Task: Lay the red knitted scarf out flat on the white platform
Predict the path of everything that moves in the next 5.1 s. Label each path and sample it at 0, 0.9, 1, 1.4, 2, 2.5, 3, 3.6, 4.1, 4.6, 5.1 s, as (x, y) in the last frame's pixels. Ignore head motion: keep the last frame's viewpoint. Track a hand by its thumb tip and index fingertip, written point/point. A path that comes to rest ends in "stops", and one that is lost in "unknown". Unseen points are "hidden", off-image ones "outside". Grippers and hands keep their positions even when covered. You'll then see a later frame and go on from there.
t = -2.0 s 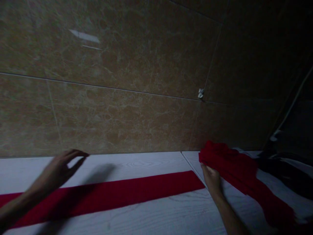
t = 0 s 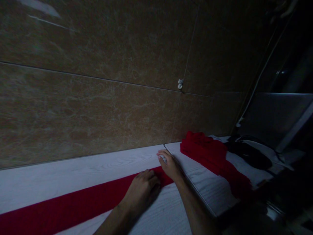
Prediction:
red knitted scarf: (73, 208) (66, 210) (65, 211) (65, 211) (63, 212) (62, 212) (63, 212) (62, 213) (61, 211) (57, 214) (57, 214)
left hand: (158, 185)/(158, 189) (158, 187)/(159, 187) (158, 187)/(159, 188) (157, 187)/(158, 188) (158, 186)/(159, 187) (157, 187)/(159, 189) (159, 190)/(161, 172) (160, 190)/(163, 175) (160, 192)/(163, 175) (159, 195)/(161, 176) (153, 192)/(154, 174)
right hand: (160, 157)/(156, 156) (153, 163)/(153, 168) (152, 163)/(153, 169) (150, 164)/(154, 170) (148, 163)/(154, 171) (149, 162)/(155, 171) (155, 160)/(159, 169) (159, 164)/(162, 171) (162, 161)/(164, 165) (162, 171)/(159, 164) (153, 162)/(152, 155)

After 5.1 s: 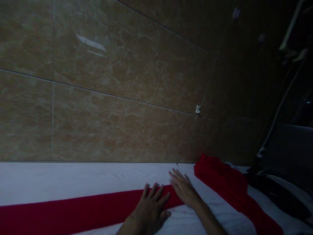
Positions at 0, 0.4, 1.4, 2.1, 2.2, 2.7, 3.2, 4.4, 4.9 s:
red knitted scarf: (78, 215) (78, 215) (78, 215) (78, 215) (78, 215) (98, 211) (98, 211) (105, 211) (112, 208)
left hand: (171, 213)/(170, 193) (155, 194)/(155, 182) (158, 188)/(153, 200) (163, 190)/(159, 196) (170, 186)/(168, 189) (181, 185)/(179, 187) (180, 183)/(179, 186) (178, 184)/(179, 186) (189, 197)/(185, 184)
right hand: (169, 181)/(167, 173) (158, 170)/(154, 166) (166, 167)/(172, 179) (182, 168)/(185, 175) (185, 173)/(186, 179) (183, 179)/(183, 184) (183, 176)/(184, 183) (182, 178)/(185, 184) (183, 176)/(186, 182)

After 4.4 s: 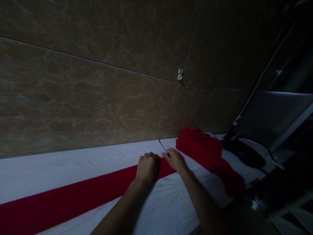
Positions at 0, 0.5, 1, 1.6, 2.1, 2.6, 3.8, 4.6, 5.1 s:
red knitted scarf: (59, 206) (60, 205) (48, 209) (48, 209) (48, 209) (48, 209) (32, 214) (28, 215) (32, 212)
left hand: (156, 160)/(159, 161) (167, 171)/(164, 158) stops
right hand: (163, 153)/(166, 158) (164, 151)/(166, 156) (176, 144)/(179, 152) (167, 148)/(166, 151) (165, 151)/(163, 154) (170, 152)/(175, 160) (165, 154)/(163, 152) (165, 151)/(163, 154) (165, 151)/(167, 154)

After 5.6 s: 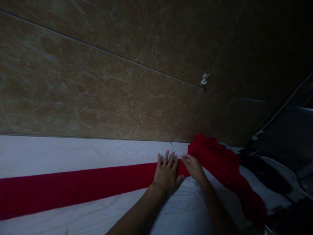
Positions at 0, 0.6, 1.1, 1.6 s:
red knitted scarf: (64, 189) (48, 193) stops
left hand: (186, 176)/(179, 159) (183, 175)/(177, 162) (177, 173)/(176, 162) (172, 173)/(163, 158)
right hand: (180, 157)/(180, 159) (174, 158)/(169, 153) (171, 159)/(166, 152) (170, 162)/(166, 155)

